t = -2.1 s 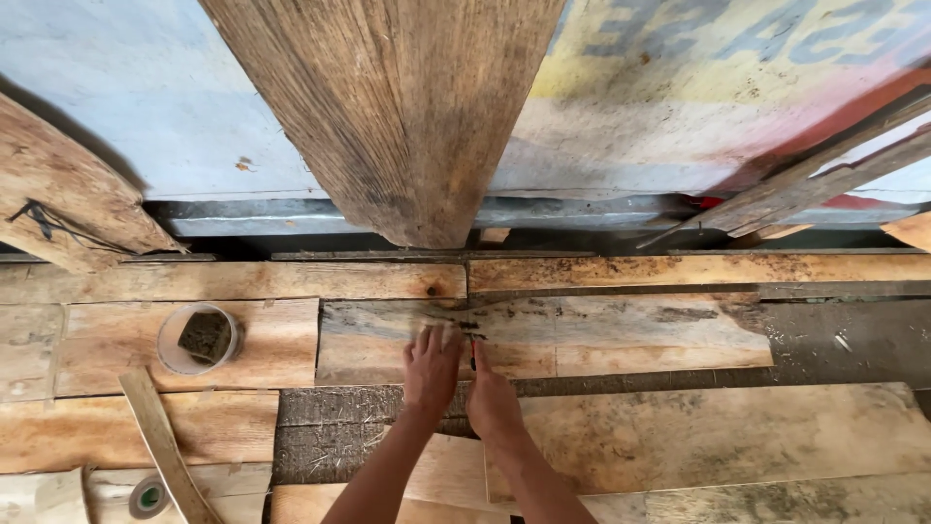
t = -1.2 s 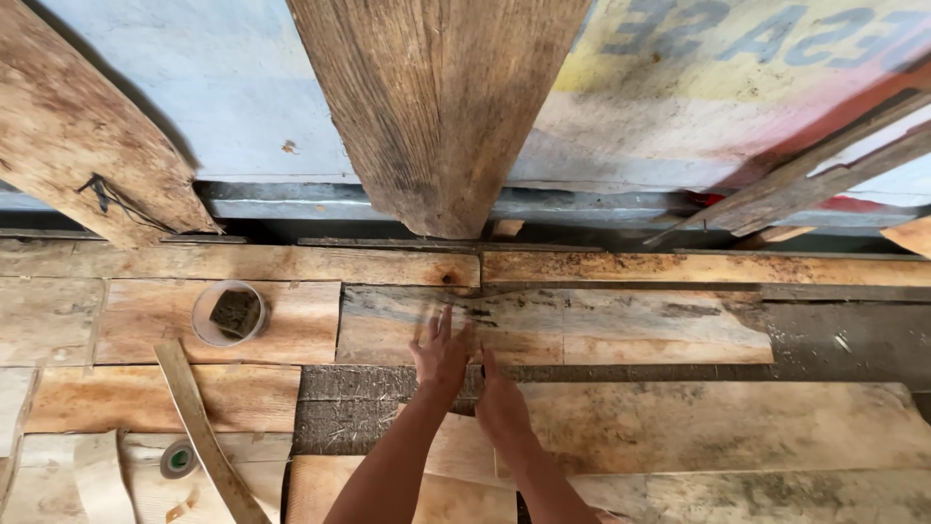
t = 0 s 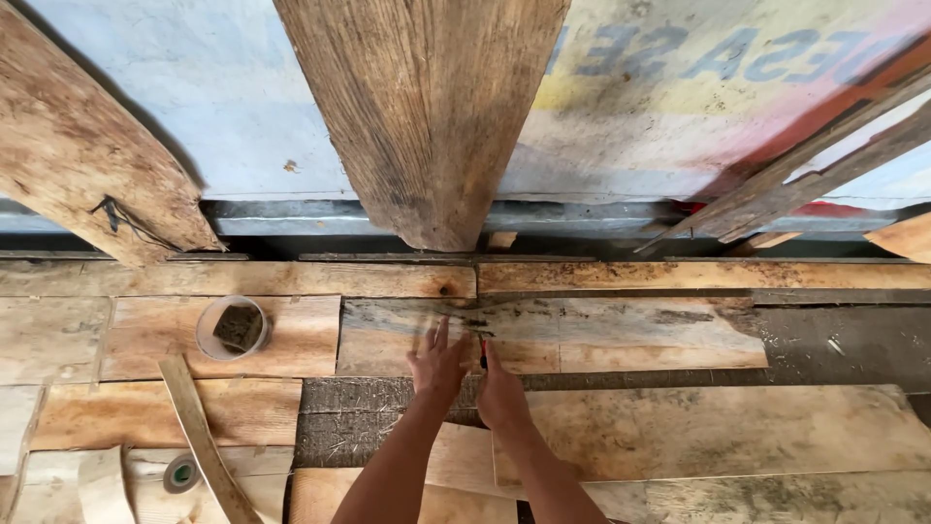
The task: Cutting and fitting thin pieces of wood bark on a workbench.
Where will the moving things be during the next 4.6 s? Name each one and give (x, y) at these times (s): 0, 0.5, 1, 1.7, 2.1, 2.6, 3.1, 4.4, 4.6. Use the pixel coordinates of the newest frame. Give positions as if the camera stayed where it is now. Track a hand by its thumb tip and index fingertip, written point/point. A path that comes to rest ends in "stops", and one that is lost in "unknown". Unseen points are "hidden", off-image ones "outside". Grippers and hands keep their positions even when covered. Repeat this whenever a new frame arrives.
red utility knife: (483, 354) (482, 361) (516, 372) (564, 387) (626, 371) (624, 375) (632, 372) stops
long grey-streaked bark strip: (601, 335) (601, 335) (601, 335) (601, 335) (601, 335) (603, 332) (622, 327) (646, 326) (653, 323)
left hand: (468, 373)/(467, 331) (468, 369)/(466, 330) (471, 372)/(469, 334) (474, 372)/(473, 334) (477, 368)/(474, 332) (468, 360)/(468, 326) (466, 363)/(467, 325) (474, 348)/(471, 314) (476, 341)/(475, 309)
right hand: (482, 375)/(492, 339) (483, 381)/(488, 342) (483, 423)/(492, 373) (550, 389)/(551, 391) (606, 365)/(613, 366) (601, 363)/(607, 368) (613, 360)/(612, 363) stops

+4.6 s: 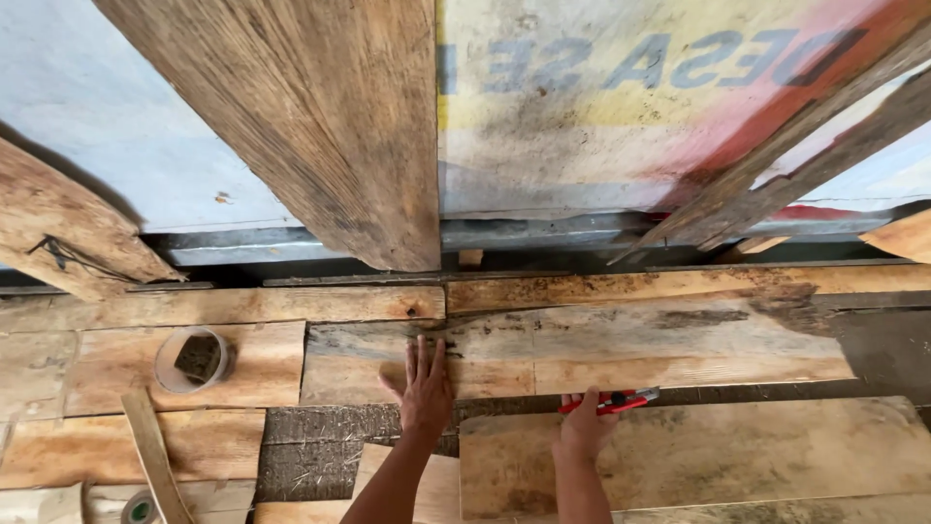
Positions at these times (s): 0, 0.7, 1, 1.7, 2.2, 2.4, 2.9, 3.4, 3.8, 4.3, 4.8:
red utility knife: (614, 400) (603, 399) (611, 403) (648, 442) (629, 436) (636, 427) (657, 452) (646, 475) (695, 475) outside outside
long grey-streaked bark strip: (626, 348) (663, 325) (667, 336) (670, 401) (622, 407) (632, 401) (650, 425) stops
long golden-brown bark sheet: (691, 457) (691, 457) (691, 457) (691, 457) (691, 457) (691, 457) (691, 457) (715, 471) (701, 483) (705, 494) outside
left hand: (442, 372)/(442, 339) (441, 379)/(441, 340) (436, 376)/(437, 340) (451, 398)/(449, 376) (455, 466)/(450, 446) (450, 472)/(446, 453) (465, 454)/(452, 439) (481, 463)/(475, 439) (471, 495)/(466, 459) (460, 517)/(462, 470) outside/(476, 486)
right hand: (594, 388)/(594, 391) (582, 388)/(586, 390) (589, 389)/(591, 392) (631, 426)/(640, 426) (614, 420)/(608, 413) (614, 412)/(614, 410) (639, 445)/(632, 443) (613, 480)/(617, 490) (657, 473)/(662, 478) (716, 511)/outside outside

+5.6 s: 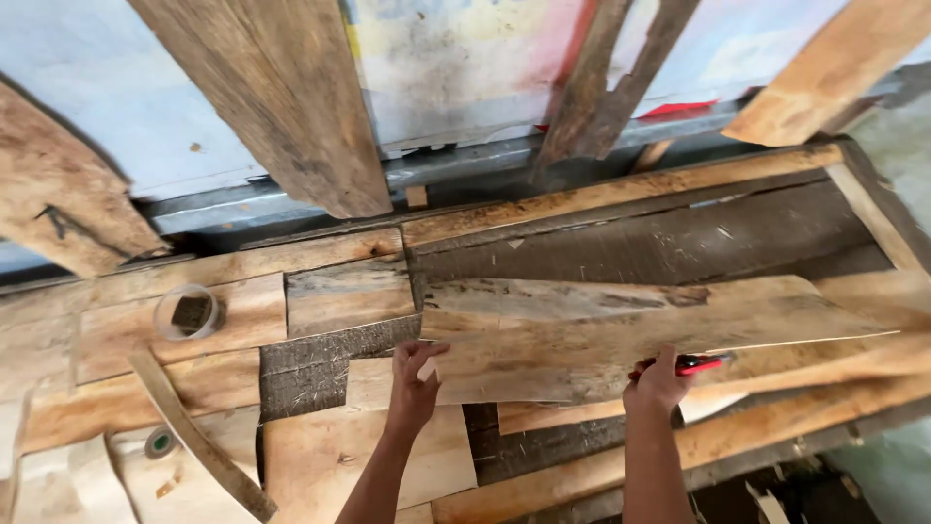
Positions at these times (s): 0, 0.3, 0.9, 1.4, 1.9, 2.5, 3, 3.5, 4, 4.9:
red utility knife: (691, 364) (681, 314) (631, 304) (628, 287) (631, 293) (535, 337) (473, 388) (470, 395) (464, 388) (530, 314)
long grey-streaked bark strip: (560, 298) (560, 298) (560, 298) (560, 298) (560, 298) (579, 327) stops
long golden-brown bark sheet: (647, 342) (643, 293) (600, 254) (600, 239) (609, 243) stops
short pale bark strip: (372, 384) (372, 384) (372, 384) (372, 384) (372, 384) (372, 384) (451, 383) (444, 392) (437, 392) (491, 272)
left hand: (437, 370)/(444, 345) (437, 327)/(443, 335) (421, 291)/(429, 295) (411, 280)/(419, 280) (417, 318)/(408, 318) (424, 345)/(415, 342) (404, 370)/(400, 363) (397, 376)/(394, 375) (374, 374)/(379, 381) (429, 309)/(421, 309)
right hand: (666, 346)/(672, 351) (661, 300)/(662, 308) (608, 293)/(616, 297) (599, 282)/(613, 283) (598, 290)/(603, 294) (520, 353)/(531, 347) (478, 419)/(481, 376) (478, 415)/(483, 393) (476, 399)/(473, 375) (516, 321)/(531, 305)

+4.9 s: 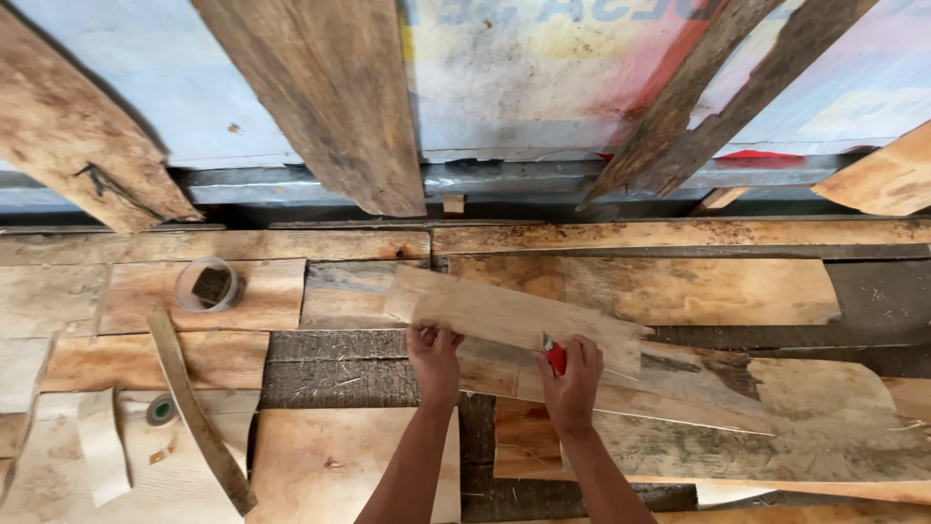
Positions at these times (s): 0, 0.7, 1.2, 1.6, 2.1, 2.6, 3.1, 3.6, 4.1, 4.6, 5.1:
red utility knife: (554, 355) (615, 305) (584, 320) (569, 321) (517, 300) (468, 265) (538, 305) (710, 401) (768, 498) stops
long grey-streaked bark strip: (618, 386) (618, 386) (591, 373) (583, 372) (531, 358) (476, 310) (496, 309) stops
short pale bark strip: (516, 320) (547, 274) (497, 260) stops
wide mould-speckled bark sheet: (749, 437) (749, 437) (749, 437) (749, 437) (749, 437) (749, 437) (749, 437) (749, 437) (720, 408) (739, 405) (744, 409)
long orange bark sheet: (529, 440) (529, 440) (529, 440) (529, 440) (529, 440) (529, 440) (529, 440) (840, 459) (855, 483) (866, 483) (890, 485)
left hand: (447, 326)/(438, 324) (500, 294)/(496, 288) (444, 341)/(428, 338) (426, 348)/(428, 353) (365, 354)/(374, 358) (337, 325)/(327, 316) (440, 357)/(441, 361) (524, 390)/(508, 390) (530, 402)/(535, 406) (530, 403)/(535, 415) (530, 399)/(539, 401)
right hand: (538, 359)/(557, 346) (586, 296)/(595, 306) (571, 328)/(589, 330) (560, 333)/(579, 329) (508, 315)/(529, 311) (463, 278)/(481, 269) (526, 309)/(539, 307) (682, 395)/(701, 407) (756, 455)/(742, 469) (759, 463)/(749, 470) (760, 457)/(746, 458)

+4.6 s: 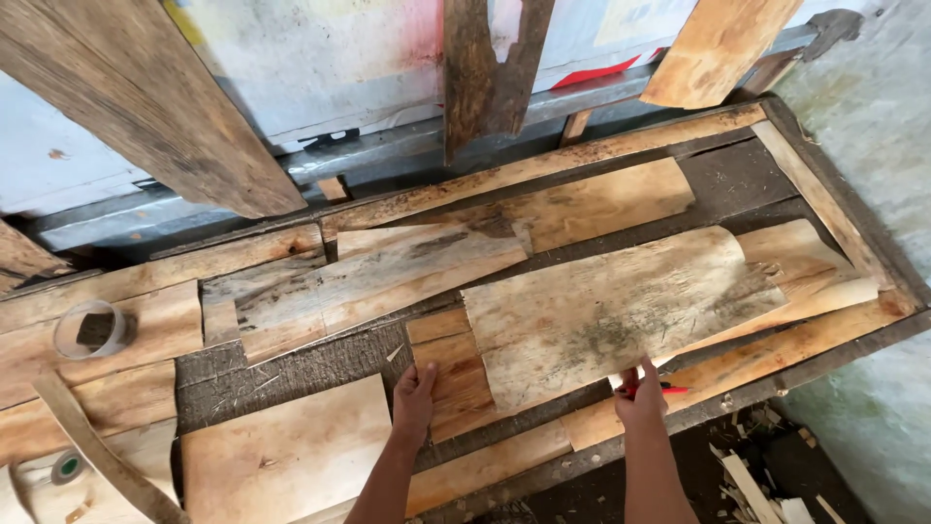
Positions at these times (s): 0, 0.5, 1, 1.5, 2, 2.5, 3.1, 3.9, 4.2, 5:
red utility knife: (658, 389) (659, 388) (657, 378) (655, 339) (635, 274) (605, 274) (510, 314) (480, 314) (418, 340) (329, 265)
long grey-streaked bark strip: (381, 284) (381, 284) (381, 284) (381, 284) (381, 284) (381, 284) (381, 284) (381, 284) (381, 284) (298, 320)
wide mould-speckled bark sheet: (617, 314) (623, 317) (615, 316) (613, 273) (599, 220) (582, 215) (571, 213) stops
long orange bark sheet: (698, 342) (710, 342) (706, 340) (696, 299) (659, 244) (626, 239) (555, 260) stops
small tan bark offcut: hidden hidden hidden hidden (472, 358) (472, 358) (470, 347) (402, 346) (320, 338) (234, 267)
left hand: (431, 364)/(439, 374) (430, 361)/(440, 361) (425, 362)/(436, 362) (412, 341)/(422, 338) (406, 262)/(416, 262) (386, 249)/(394, 252) (455, 377)/(435, 348) (395, 362)/(396, 360) (337, 355)/(332, 352) (274, 346)/(292, 350)
right hand: (646, 359)/(642, 368) (647, 354)/(639, 358) (647, 343)/(638, 352) (643, 310)/(634, 315) (621, 245)/(616, 253) (588, 252)/(583, 258) (492, 334)/(515, 327) (464, 315)/(458, 324) (402, 342)/(396, 353) (306, 276)/(311, 277)

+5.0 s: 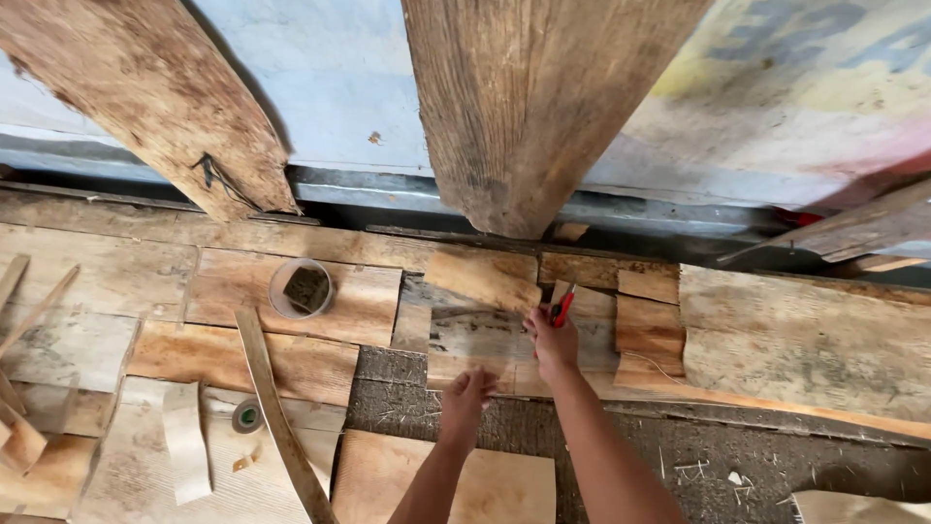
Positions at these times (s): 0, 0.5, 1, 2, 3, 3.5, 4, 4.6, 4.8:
red utility knife: (561, 307) (582, 362) (674, 433) (712, 409) (739, 404) (736, 400) (630, 391) (554, 414) (552, 419)
long grey-streaked bark strip: (509, 351) (508, 351) (518, 339) (509, 364) (506, 367) (525, 371) (527, 386) (525, 385) (520, 382)
small tan bark offcut: (483, 279) (487, 259) stops
left hand: (478, 369)/(491, 378) (513, 390)/(520, 397) (516, 368)/(524, 378) (477, 393)/(486, 401) (462, 395)/(468, 398) (449, 391)/(452, 397) (450, 400)/(456, 406) (453, 418)/(443, 406) (458, 426)/(441, 395)
right hand: (535, 309)/(535, 310) (563, 357)/(554, 352) (660, 417)/(651, 410) (697, 388)/(697, 388) (721, 385)/(719, 385) (720, 393)/(728, 398) (621, 393)/(627, 388) (549, 437)/(566, 414) (554, 436)/(564, 419)

